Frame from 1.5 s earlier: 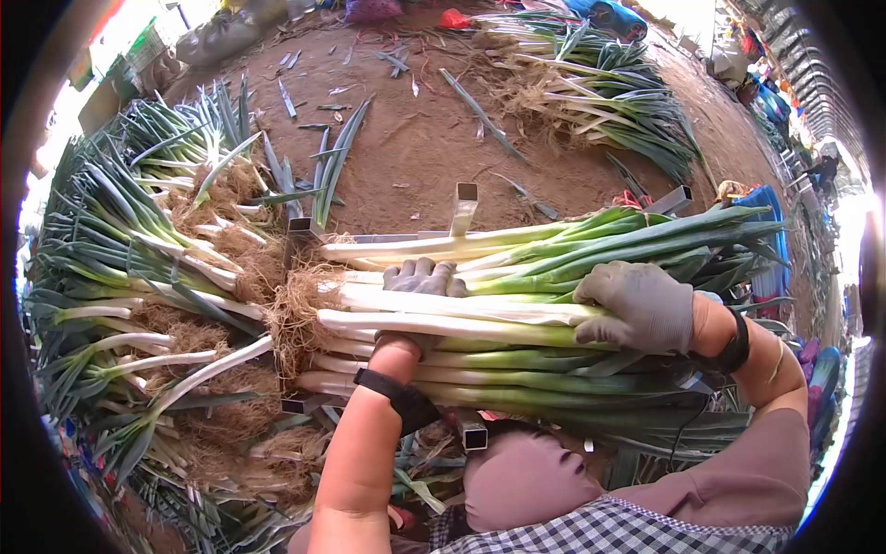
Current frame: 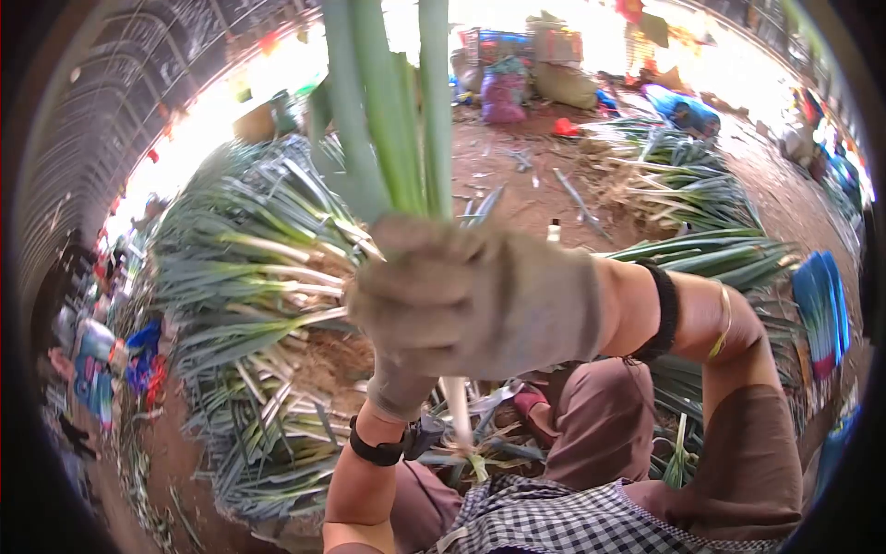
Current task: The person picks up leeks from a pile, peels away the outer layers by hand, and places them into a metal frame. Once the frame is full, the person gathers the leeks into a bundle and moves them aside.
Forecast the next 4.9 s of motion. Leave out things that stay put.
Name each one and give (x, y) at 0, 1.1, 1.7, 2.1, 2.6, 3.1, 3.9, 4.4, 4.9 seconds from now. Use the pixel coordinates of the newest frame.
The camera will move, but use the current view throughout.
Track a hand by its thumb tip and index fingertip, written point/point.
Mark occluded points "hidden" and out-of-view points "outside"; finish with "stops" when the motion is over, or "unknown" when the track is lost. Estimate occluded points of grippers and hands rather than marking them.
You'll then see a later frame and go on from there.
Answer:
long white leek with short leaves: (415, 235) (356, 382) (278, 384) (268, 409) (268, 381) (268, 382) (272, 415) (254, 410) (242, 424)
torn green leek leaf: hidden (309, 315) (309, 328) (360, 382) hidden hidden hidden hidden hidden
left hand: (450, 322)/(436, 297) (336, 352)/(350, 347) (253, 368)/(273, 359) (216, 390)/(234, 383) (241, 375)/(267, 367) (242, 381)/(263, 368) (288, 429)/(293, 421) (385, 462)/(385, 464) (343, 455)/(340, 449)
right hand: (436, 317)/(416, 315) (376, 385)/(377, 378) (367, 405)/(367, 394) (386, 400)/(376, 368) (379, 425)/(376, 406) (406, 435)/(412, 418) (418, 449)/(421, 430) (404, 460)/(410, 427) (398, 472)/(400, 438)

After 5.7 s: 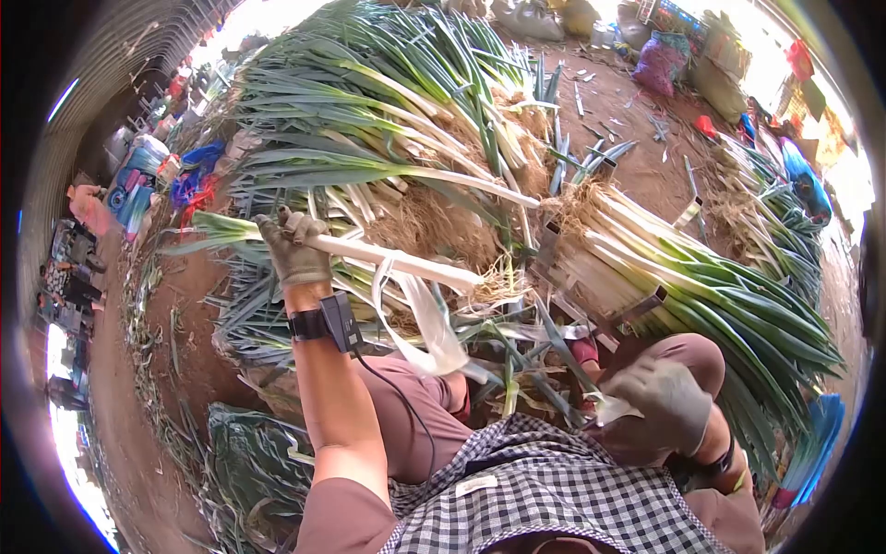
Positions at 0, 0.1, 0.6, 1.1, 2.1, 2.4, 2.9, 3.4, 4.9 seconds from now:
long white leek with short leaves: (332, 245) (353, 245) (388, 248) (323, 263) (380, 192) (441, 178) (413, 193) (427, 216) (477, 298)
leek with long dark leaves: hidden hidden hidden hidden (703, 292) (700, 283) (700, 277) (728, 128) (489, 282)
white strip of leek skin: (426, 325) (426, 330) (501, 354) (586, 375) (591, 419) stops
left hand: (255, 215)/(280, 212) (267, 207)/(292, 207) (298, 195)/(319, 215) (234, 244)/(255, 244) (396, 170)/(413, 192) (476, 196)/(453, 192) (393, 207)/(394, 181) (484, 238)/(487, 230) (409, 188)/(437, 187)
right hand: (611, 423)/(614, 393) (610, 364)/(614, 326) (449, 322)/(426, 302) (601, 385)/(593, 374) (719, 300)/(723, 293) (707, 297)/(714, 289) (713, 297)/(719, 282) (760, 172)/(757, 140) (529, 325)/(533, 295)

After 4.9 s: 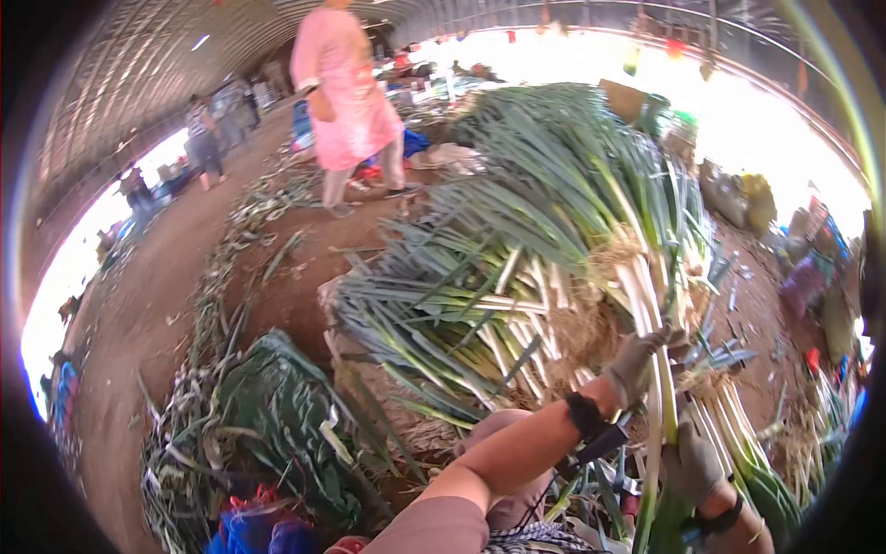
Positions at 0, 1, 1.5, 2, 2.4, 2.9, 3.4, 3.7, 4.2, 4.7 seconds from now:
long white leek with short leaves: (653, 415) (806, 368) hidden (802, 452) (755, 476) (731, 506) (735, 502) (719, 497) stops
leek with long dark leaves: (669, 409) (819, 363) hidden (813, 444) (772, 467) (793, 450) (789, 480) (785, 464) (773, 451) (763, 445)
left hand: (667, 317)/(679, 326) (695, 320)/(709, 329) (745, 420)/(748, 416) (742, 441)/(741, 436) (745, 437)/(744, 434) (741, 439)/(734, 440) (744, 432)/(731, 433) (730, 410)/(726, 406) (734, 409)/(730, 400) (734, 410)/(731, 393)
right hand: (666, 452)/(680, 433) (796, 429)/(817, 389) unknown

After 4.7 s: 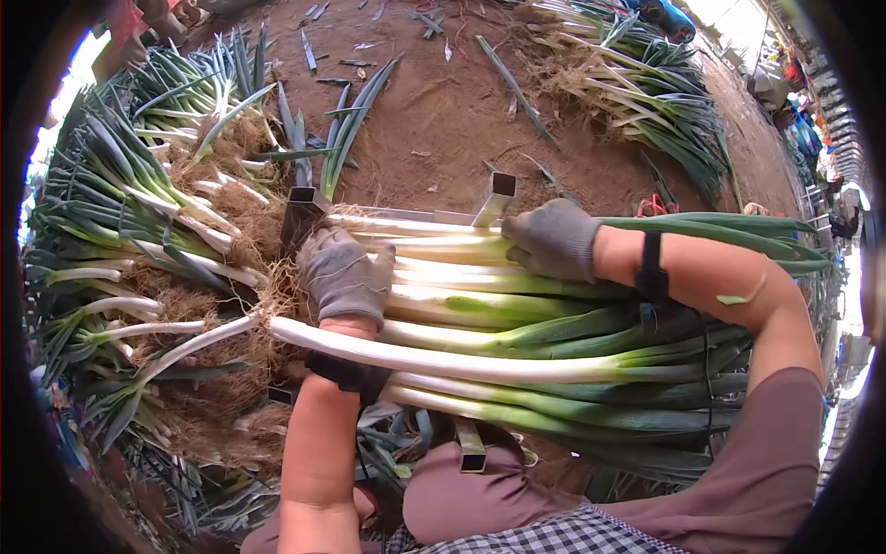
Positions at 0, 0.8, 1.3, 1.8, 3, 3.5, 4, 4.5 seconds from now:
long white leek with short leaves: (526, 371) (553, 373) (559, 358) (556, 278) (543, 262) (564, 266) (358, 453) hidden
leek with long dark leaves: (505, 249) (534, 261) (508, 256) hidden hidden hidden hidden hidden
left hand: (383, 247)/(347, 238) (445, 273)/(431, 247) (451, 271)/(433, 249) (451, 271)/(430, 262) (403, 256)/(389, 245) (407, 250)/(394, 242) (193, 431)/(189, 393) unknown
right hand: (517, 254)/(524, 238) (569, 275)/(599, 251) (540, 289)/(564, 245) (630, 269)/(601, 223) (612, 249)/(640, 235) (679, 258)/(679, 259) (726, 210)/(724, 202) outside

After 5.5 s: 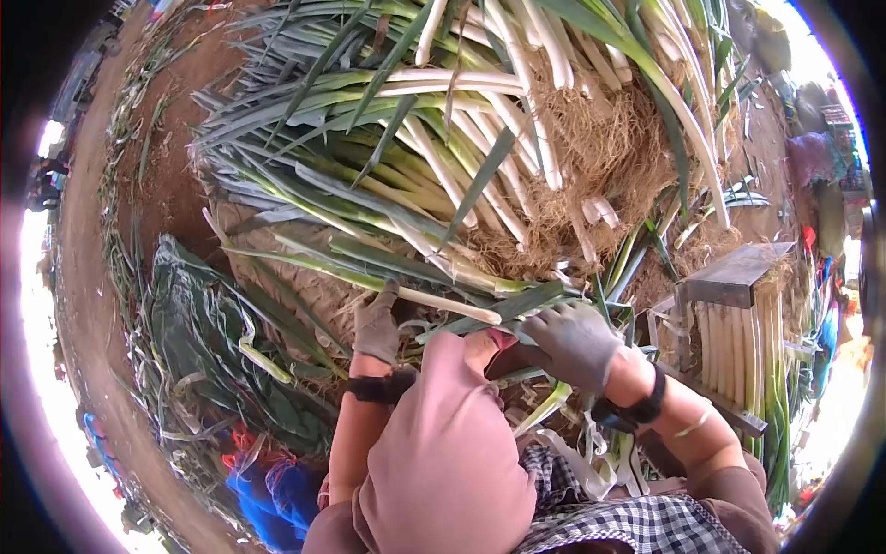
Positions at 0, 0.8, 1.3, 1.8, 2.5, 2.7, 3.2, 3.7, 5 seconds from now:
thin leek: (388, 288) (317, 257) (295, 271) (370, 260) (338, 278) (336, 271) (317, 279) (334, 295) (315, 294)
slender leek with dark leaves: hidden hidden (399, 228) (399, 228) (354, 268) (343, 263) (319, 272) (342, 285) (302, 283)
leek with long stringy roots: hidden hidden hidden hidden hidden (389, 230) (356, 209) (340, 267) (334, 253)
left hand: (389, 280)/(401, 282) (330, 244)/(323, 243) (290, 250)/(302, 253) (413, 253)/(418, 253) (356, 280)/(365, 273) (350, 273)/(364, 265) (335, 272)/(346, 262) (357, 296)/(363, 293) (364, 236)/(375, 234)
right hand: (522, 353)/(534, 333) (438, 328)/(439, 311) (457, 287)/(472, 277) (562, 294)/(568, 296) (476, 264)/(479, 257) (408, 292)/(390, 289) (447, 262)/(454, 250) (434, 318)/(428, 293) (402, 263)/(417, 250)

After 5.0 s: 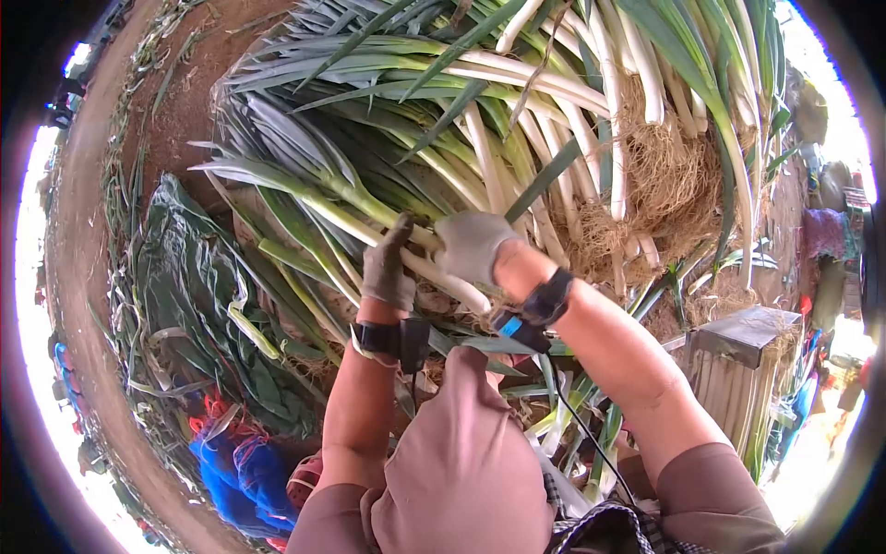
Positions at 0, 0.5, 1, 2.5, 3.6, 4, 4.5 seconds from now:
leek with long stringy roots: (363, 233) (366, 247) (415, 240) hidden hidden hidden hidden
thick leek with bushy roots: (381, 212) (380, 217) (421, 218) hidden hidden hidden hidden
left hand: (400, 221)/(412, 221) (396, 227)/(416, 222) (460, 279)/(456, 267) unknown
right hand: (440, 260)/(456, 248) (481, 290)/(492, 273) (508, 327)/(517, 299) unknown

